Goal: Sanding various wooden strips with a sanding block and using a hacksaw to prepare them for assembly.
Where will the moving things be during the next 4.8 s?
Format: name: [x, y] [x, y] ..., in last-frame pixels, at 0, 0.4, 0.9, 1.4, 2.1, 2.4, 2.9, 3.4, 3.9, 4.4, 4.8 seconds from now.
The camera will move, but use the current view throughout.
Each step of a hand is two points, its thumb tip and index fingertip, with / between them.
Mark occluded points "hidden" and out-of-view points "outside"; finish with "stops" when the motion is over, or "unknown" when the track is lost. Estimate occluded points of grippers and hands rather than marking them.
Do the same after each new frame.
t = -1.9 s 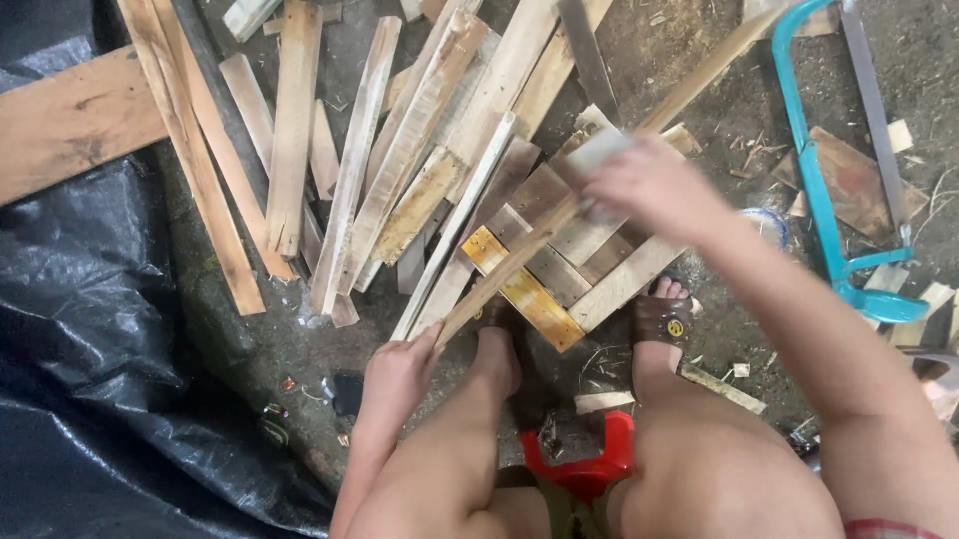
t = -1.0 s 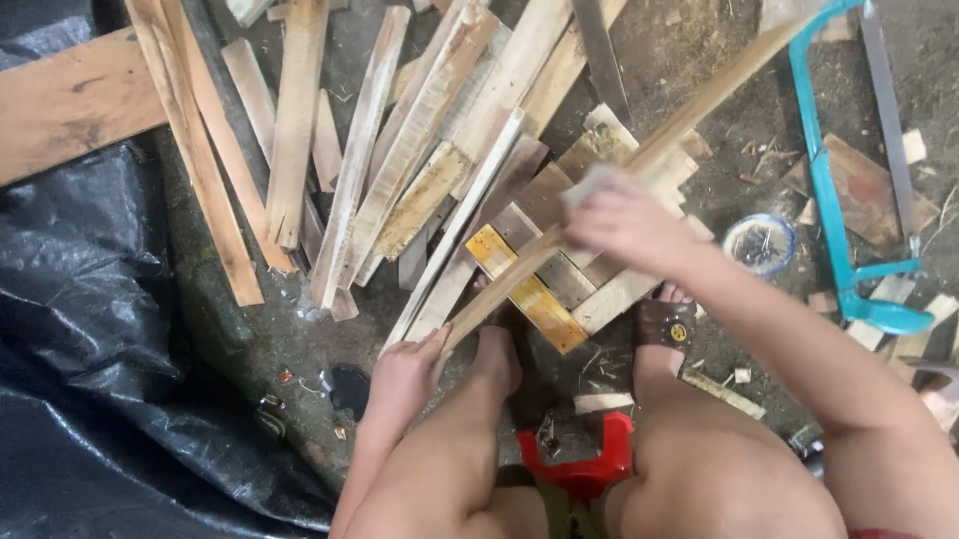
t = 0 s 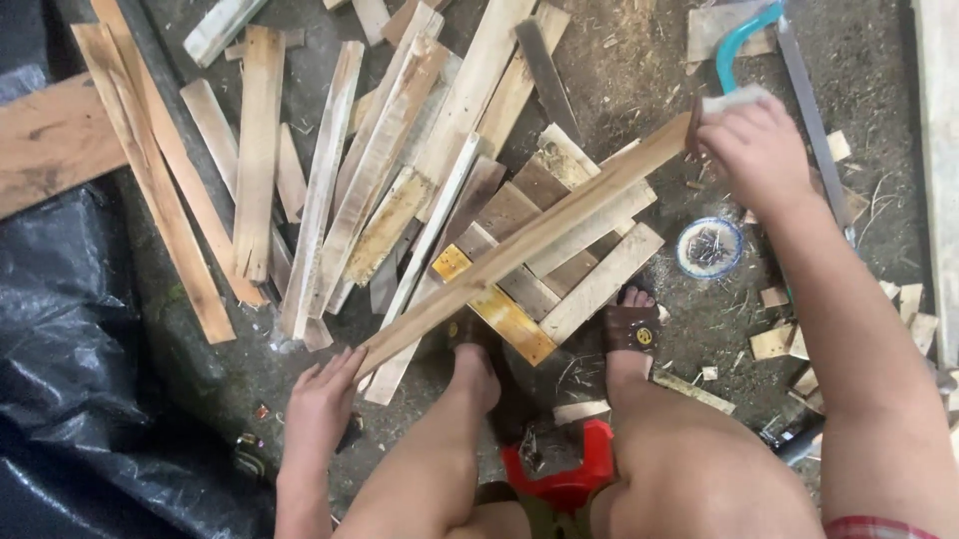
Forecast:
folded sandpaper sheet: [727, 111] [594, 183] [638, 108] [625, 110] [635, 114] [555, 174] [679, 87] [502, 217] [624, 49] [550, 138] [504, 196]
long tan wooden plank: [551, 229] [527, 238] [498, 229] [501, 227] [527, 213] [527, 198] [531, 236] [512, 225] stops
left hand: [353, 385]/[361, 347] [340, 387]/[344, 342] [351, 382]/[337, 360] [373, 387]/[355, 365] [401, 382]/[393, 330] [388, 398]/[392, 325] [372, 420]/[402, 357] [398, 430]/[408, 416] [392, 410]/[404, 400] [382, 398]/[388, 380] [377, 394]/[384, 379]
right hand: [699, 143]/[694, 135] [581, 207]/[576, 206] [601, 185]/[607, 132] [586, 154]/[592, 126] [601, 163]/[604, 135] [542, 235]/[528, 215] [655, 138]/[643, 116] [517, 273]/[492, 255] [591, 115]/[583, 85] [545, 173]/[537, 174] [500, 233]/[520, 209]

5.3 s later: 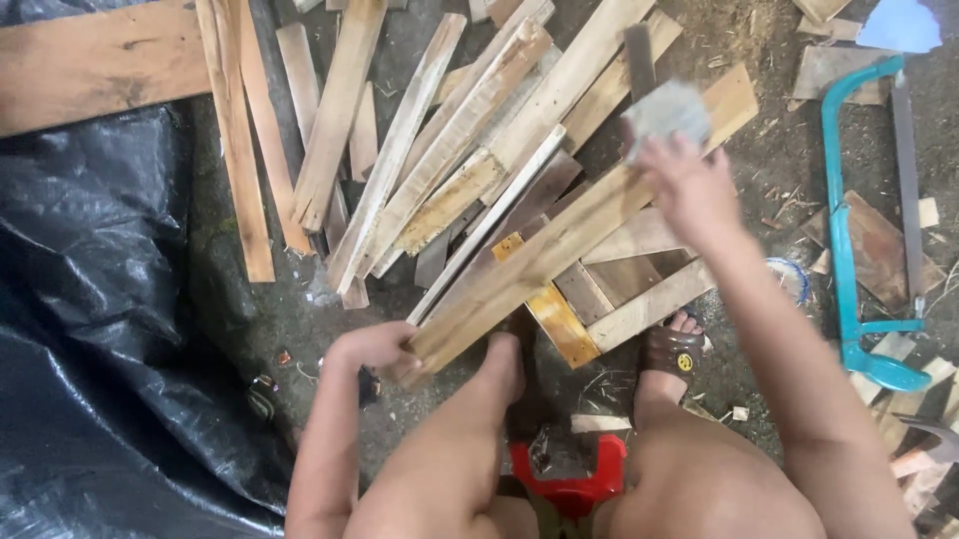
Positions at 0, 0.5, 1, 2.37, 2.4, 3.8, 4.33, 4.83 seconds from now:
folded sandpaper sheet: [665, 121] [632, 150] [536, 246] [725, 203] [727, 202] [802, 212] [795, 215] [808, 219]
long tan wooden plank: [578, 225] [583, 203] [598, 194] [385, 142] [384, 142] [400, 129] stops
wide pale wooden plank: [562, 87] [562, 87] [562, 87] [562, 87] [562, 87] [534, 69] [521, 66] [574, 157]
left hand: [413, 367]/[419, 360] [442, 337]/[435, 323] [446, 329]/[435, 315] [393, 258]/[353, 228] [396, 255]/[365, 229] [474, 189]/[455, 167] [452, 163]/[452, 161] [430, 266]/[427, 272]
right hand: [641, 179]/[635, 154] [652, 200]/[627, 191] [594, 259]/[579, 263] [762, 247]/[750, 221] [764, 248]/[752, 219] [833, 244]/[823, 237] [824, 250]/[814, 240] [839, 262]/[828, 238]

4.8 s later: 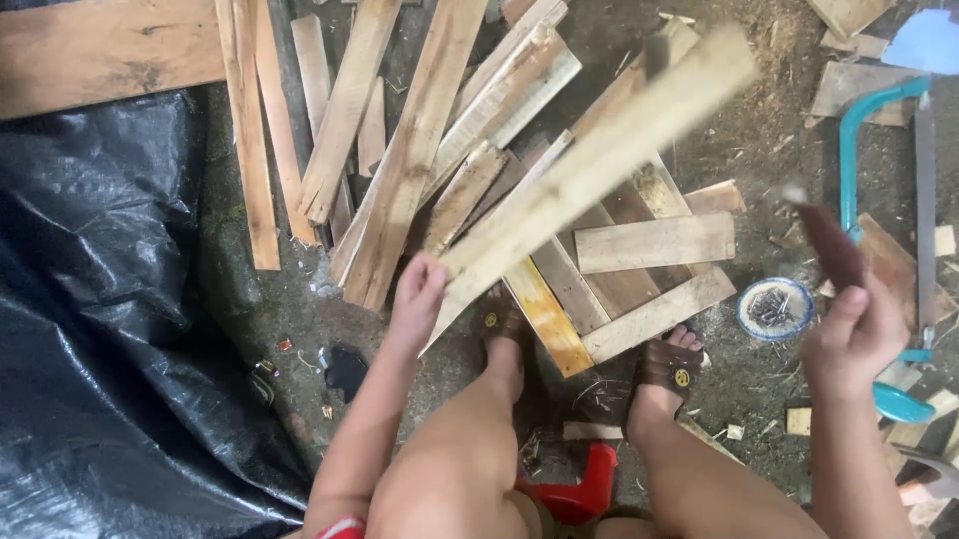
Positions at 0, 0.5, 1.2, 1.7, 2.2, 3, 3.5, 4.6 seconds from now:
folded sandpaper sheet: [827, 243] [796, 153] [738, 165] [760, 212] [756, 227] [705, 244] [820, 191] [732, 208]
wide pale wooden plank: [592, 168] [605, 245] [605, 262] [620, 277] [621, 279] [620, 275] [627, 273] [636, 278]
left hand: [442, 270]/[439, 275] [463, 320]/[466, 307] [488, 338]/[464, 325] [478, 330]/[467, 326] [478, 337]/[448, 290] [471, 329]/[472, 310] [472, 334]/[472, 311] [478, 350]/[470, 332]
right hand: [857, 289]/[846, 263] [791, 207]/[791, 169] [709, 226]/[702, 202] [729, 257]/[725, 234] [724, 276]/[719, 251] [687, 296]/[684, 273] [802, 252]/[796, 228] [717, 265]/[710, 240]

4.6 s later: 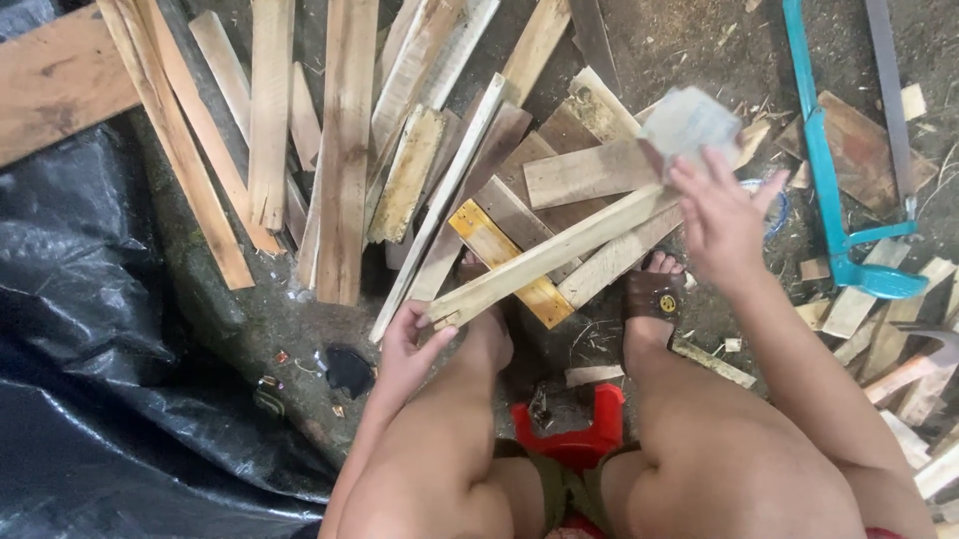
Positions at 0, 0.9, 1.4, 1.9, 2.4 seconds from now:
folded sandpaper sheet: [688, 132] [690, 128] [602, 160] [572, 185] [719, 124]
wide pale wooden plank: [596, 229] [597, 233] [589, 232] [592, 232] [577, 238]
left hand: [452, 335]/[440, 318] [472, 337]/[446, 320] [464, 337]/[440, 319] [454, 338]/[441, 315] [437, 326]/[438, 292]
right hand: [681, 197]/[671, 172] [686, 181]/[673, 173] [627, 217]/[615, 219] [594, 234]/[580, 217] [740, 175]/[733, 150]

